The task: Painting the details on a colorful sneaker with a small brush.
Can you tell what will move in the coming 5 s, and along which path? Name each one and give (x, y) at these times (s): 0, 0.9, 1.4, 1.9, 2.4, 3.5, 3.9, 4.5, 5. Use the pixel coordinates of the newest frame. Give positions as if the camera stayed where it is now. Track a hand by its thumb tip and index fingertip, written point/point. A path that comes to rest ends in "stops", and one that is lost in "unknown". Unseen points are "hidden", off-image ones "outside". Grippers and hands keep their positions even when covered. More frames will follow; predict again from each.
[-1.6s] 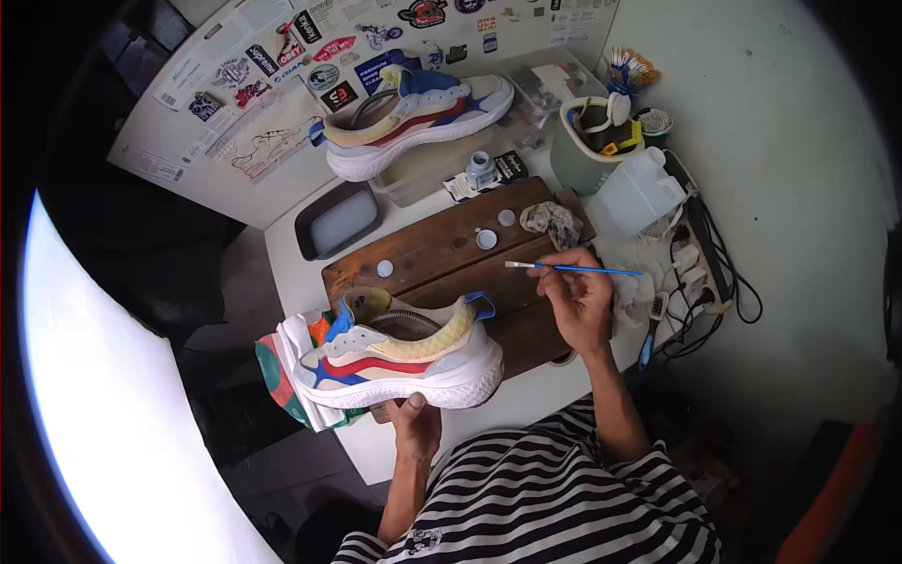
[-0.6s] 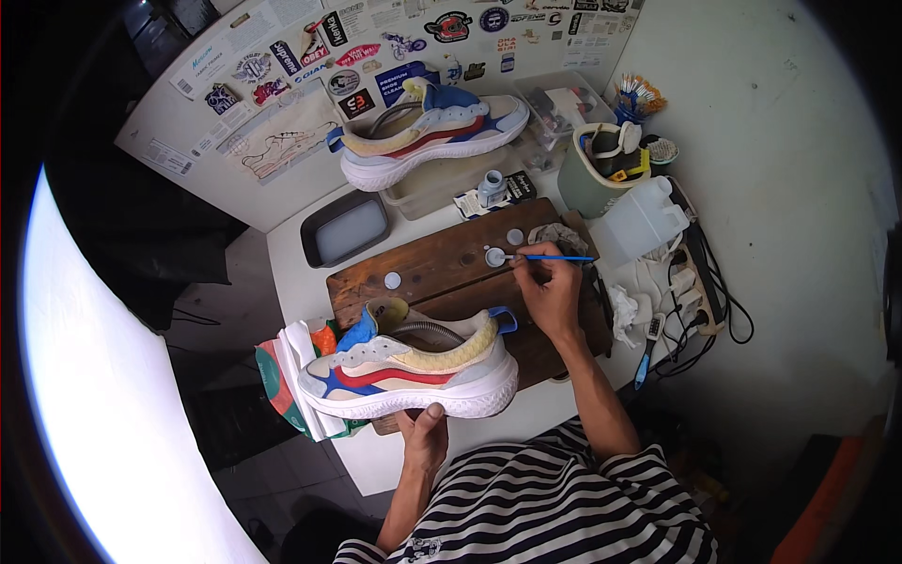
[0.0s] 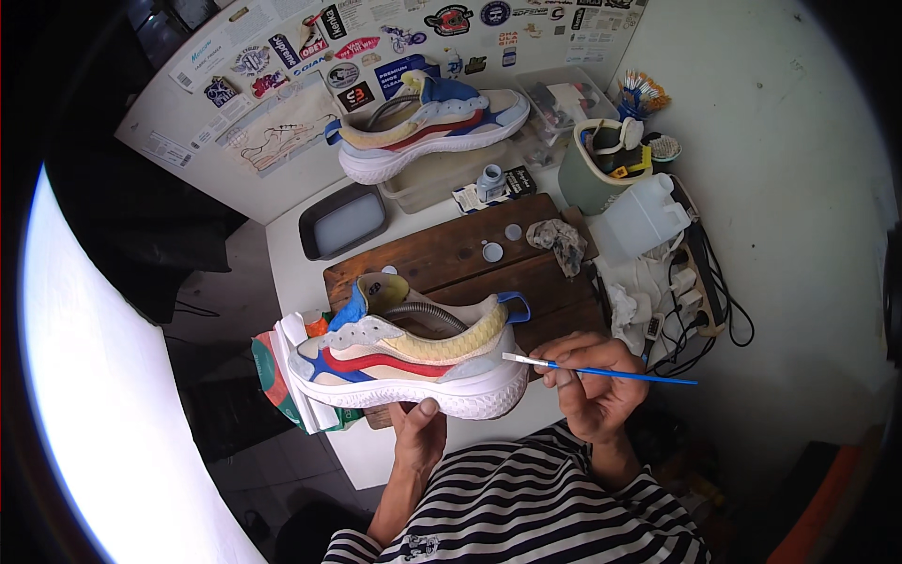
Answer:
small blue paintbrush: (599, 371) (583, 378) (592, 381) (593, 372) (583, 403) (570, 427) (603, 385) (582, 408) (593, 381)
right hand: (556, 370)/(567, 359) (538, 375)/(545, 366) (540, 375)/(551, 365) (549, 364)/(557, 358) (547, 377)/(554, 372) (527, 403)/(529, 395) (553, 372)/(565, 362) (541, 382)/(551, 372) (545, 377)/(552, 367)

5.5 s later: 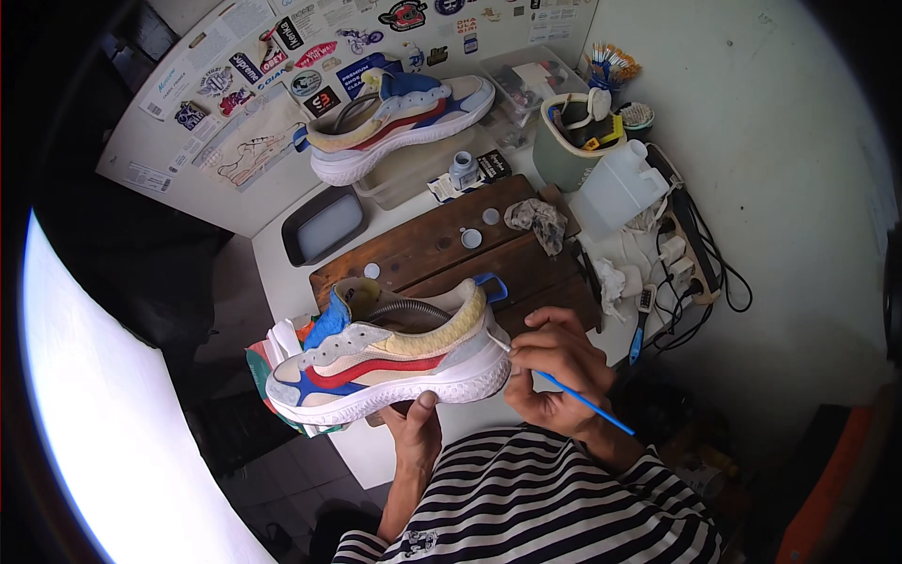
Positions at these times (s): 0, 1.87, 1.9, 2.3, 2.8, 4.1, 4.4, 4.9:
colorful sneaker with red stripe: (390, 360) (389, 360) (389, 360) (391, 360) (390, 359) (385, 356) (391, 353) (409, 347)
small blue paintbrush: (561, 385) (555, 388) (550, 394) (572, 331) (548, 386) (509, 420) (634, 363) (603, 393)
left hand: (423, 395)/(399, 359) (428, 395)/(401, 362) (430, 394)/(403, 362) (434, 394)/(402, 365) (440, 390)/(417, 366) (444, 379)/(419, 360) (413, 400)/(394, 346) (402, 399)/(418, 337)
right hand: (517, 362)/(521, 352) (512, 361)/(518, 355) (505, 368)/(511, 361) (534, 337)/(534, 328) (508, 360)/(515, 352) (482, 382)/(483, 374) (597, 365)/(611, 360) (555, 386)/(564, 378)

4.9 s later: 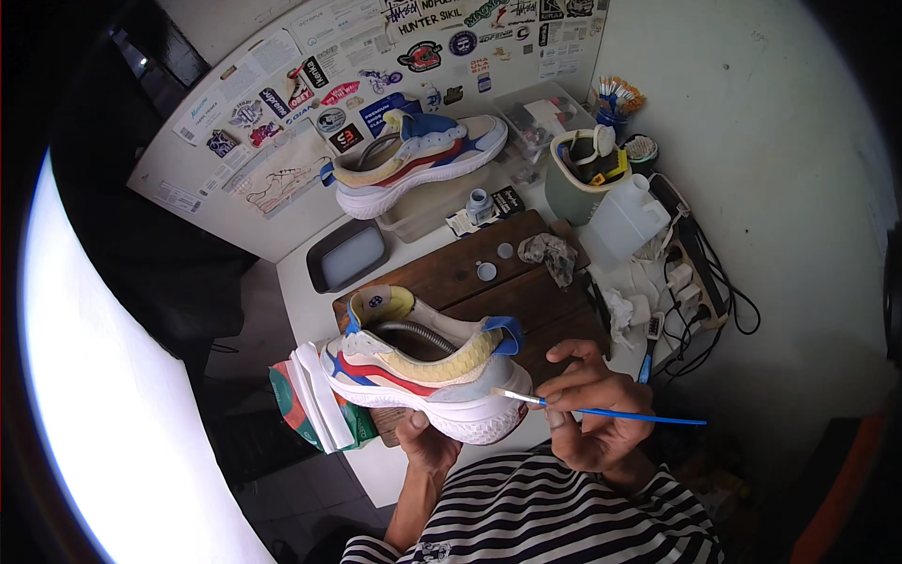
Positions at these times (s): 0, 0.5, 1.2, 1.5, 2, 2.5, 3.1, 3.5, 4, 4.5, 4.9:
colorful sneaker with red stripe: (426, 372) (423, 373) (413, 375) (420, 376) (420, 374) (419, 374) (416, 371) (411, 358) stops
small blue paintbrush: (600, 412) (595, 411) (554, 278) (530, 275) (525, 280) (525, 279) (574, 284) (611, 371) (591, 379) (597, 373) (596, 383)
left hand: (417, 419)/(434, 363) (428, 420)/(425, 366) (422, 414)/(426, 375) (433, 415)/(430, 374) (432, 415)/(432, 375) (434, 415)/(432, 372) (428, 414)/(428, 368) (425, 403)/(419, 353) unknown
right hand: (557, 405)/(565, 398) (544, 407)/(546, 397) (533, 282)/(533, 274) (508, 280)/(510, 270) (506, 286)/(506, 275) (505, 285)/(507, 273) (542, 285)/(543, 274) (583, 369)/(591, 355) (546, 377)/(557, 367) stops

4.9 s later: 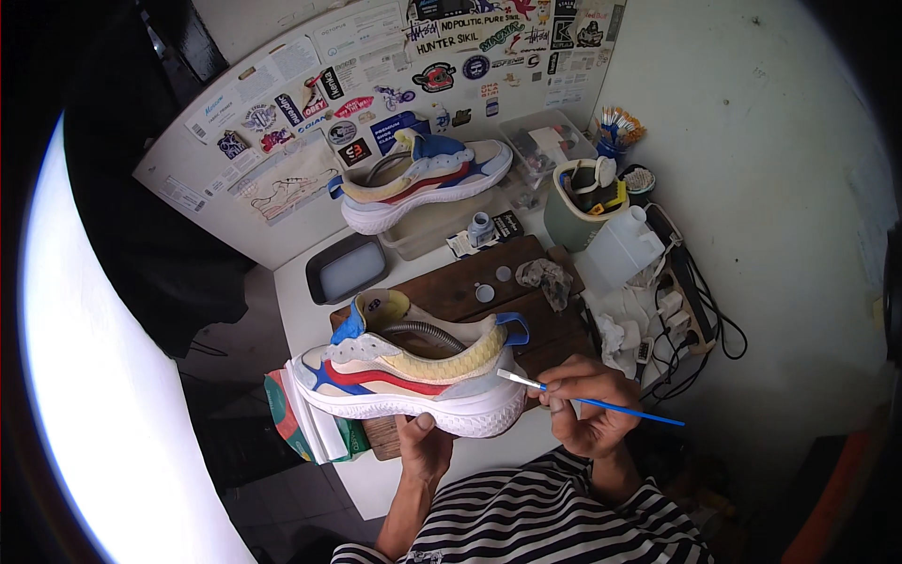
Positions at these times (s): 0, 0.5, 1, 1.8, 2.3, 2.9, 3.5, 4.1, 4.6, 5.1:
small blue paintbrush: (592, 402) (591, 397) (589, 403) (586, 409) (573, 424) (562, 442) (545, 446) (535, 456) (607, 420) (591, 413)
right hand: (550, 395)/(560, 386) (546, 394)/(556, 383) (548, 397)/(558, 388) (548, 398)/(554, 392) (548, 399)/(546, 390) (532, 422)/(528, 411) (521, 425)/(514, 412) (516, 426)/(503, 420) (575, 407)/(585, 397) (548, 402)/(554, 396)

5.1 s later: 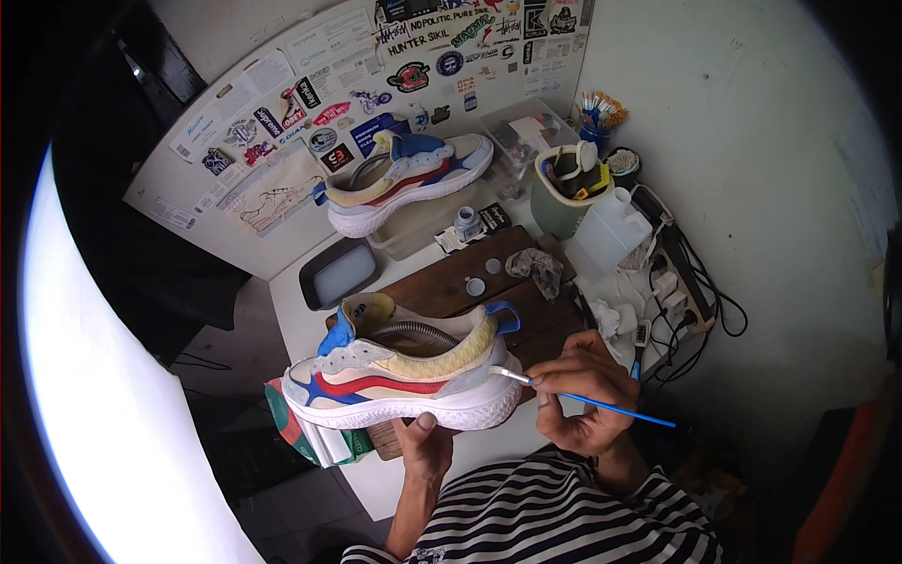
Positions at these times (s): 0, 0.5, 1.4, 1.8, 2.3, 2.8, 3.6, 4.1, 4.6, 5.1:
colorful sneaker with red stripe: (404, 374) (404, 376) (407, 376) (399, 380) (391, 386) (399, 386) (401, 383) stops
small blue paintbrush: (584, 399) (580, 404) (596, 394) (582, 392) (566, 401) (586, 401) (597, 381) (597, 388) (591, 392) (591, 399)
right hand: (539, 390)/(544, 383) (532, 398)/(536, 389) (553, 389)/(560, 382) (540, 384)/(544, 379) (523, 393)/(526, 387) (543, 396)/(546, 390) (553, 376)/(560, 371) (550, 385)/(557, 378) (548, 388)/(551, 386) (548, 396)/(552, 392)

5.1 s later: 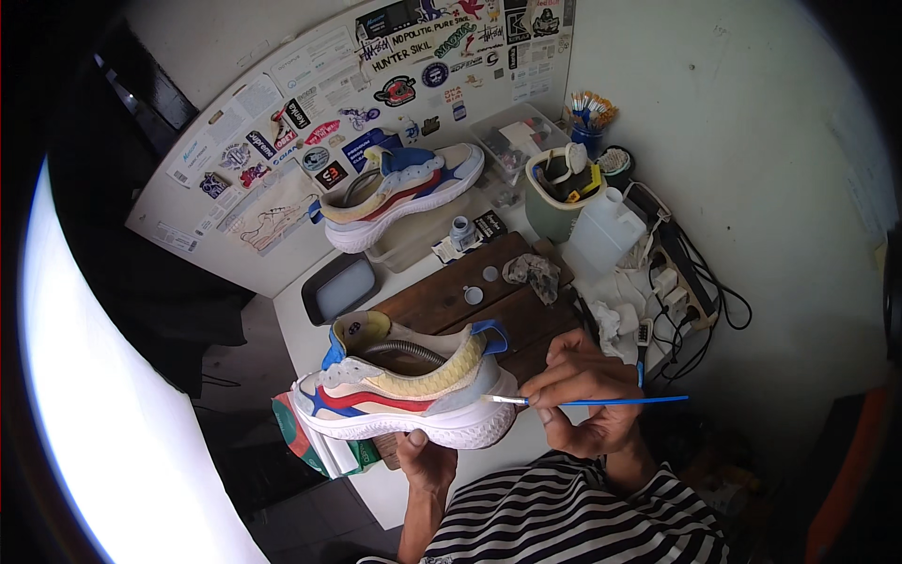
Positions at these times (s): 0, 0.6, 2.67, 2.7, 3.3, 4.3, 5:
small blue paintbrush: (586, 403) (600, 387) (589, 409) (585, 411) (584, 416) (559, 423) (627, 380)
left hand: (418, 436)/(411, 382) (412, 435)/(417, 384) (433, 429)/(411, 382) (434, 429)/(410, 381) (452, 421)/(415, 386) (466, 415)/(429, 393) (453, 424)/(422, 382)
right hand: (544, 401)/(546, 398) (555, 393)/(557, 386) (551, 393)/(547, 384) (551, 391)/(546, 382) (544, 396)/(544, 389) (526, 399)/(521, 387) (591, 379)/(598, 369)

